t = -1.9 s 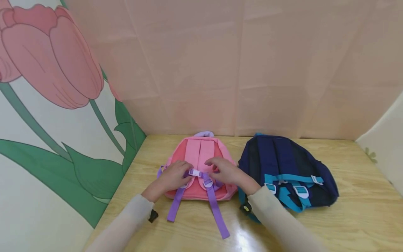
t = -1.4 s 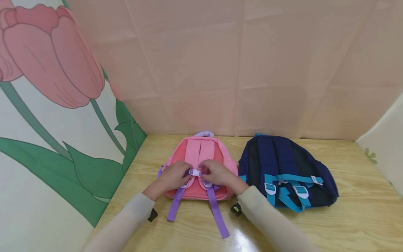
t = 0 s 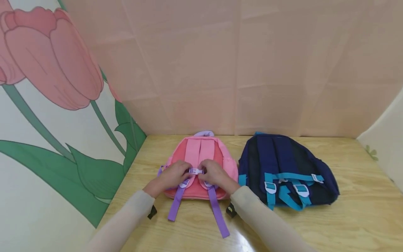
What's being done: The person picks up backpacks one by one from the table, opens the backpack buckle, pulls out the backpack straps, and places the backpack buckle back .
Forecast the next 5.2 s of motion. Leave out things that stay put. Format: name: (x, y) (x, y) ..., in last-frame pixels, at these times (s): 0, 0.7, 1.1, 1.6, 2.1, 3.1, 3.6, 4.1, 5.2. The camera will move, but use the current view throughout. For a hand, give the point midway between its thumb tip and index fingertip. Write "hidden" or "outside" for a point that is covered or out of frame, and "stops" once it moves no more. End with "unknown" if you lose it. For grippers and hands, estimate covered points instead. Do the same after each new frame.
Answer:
right hand: (207, 174) (207, 174) (207, 174) (201, 169) (201, 169) (198, 168) stops

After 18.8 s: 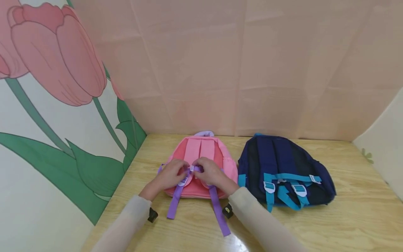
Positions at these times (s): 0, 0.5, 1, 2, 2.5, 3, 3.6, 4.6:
pink backpack's purple chest strap with buckle: (194, 169) (196, 168) (197, 168) (200, 168) (202, 168) (204, 168) (207, 168) (210, 170)
right hand: (200, 170) (202, 169) (204, 170) (208, 170) (211, 170) (214, 169) (219, 169) (225, 172)

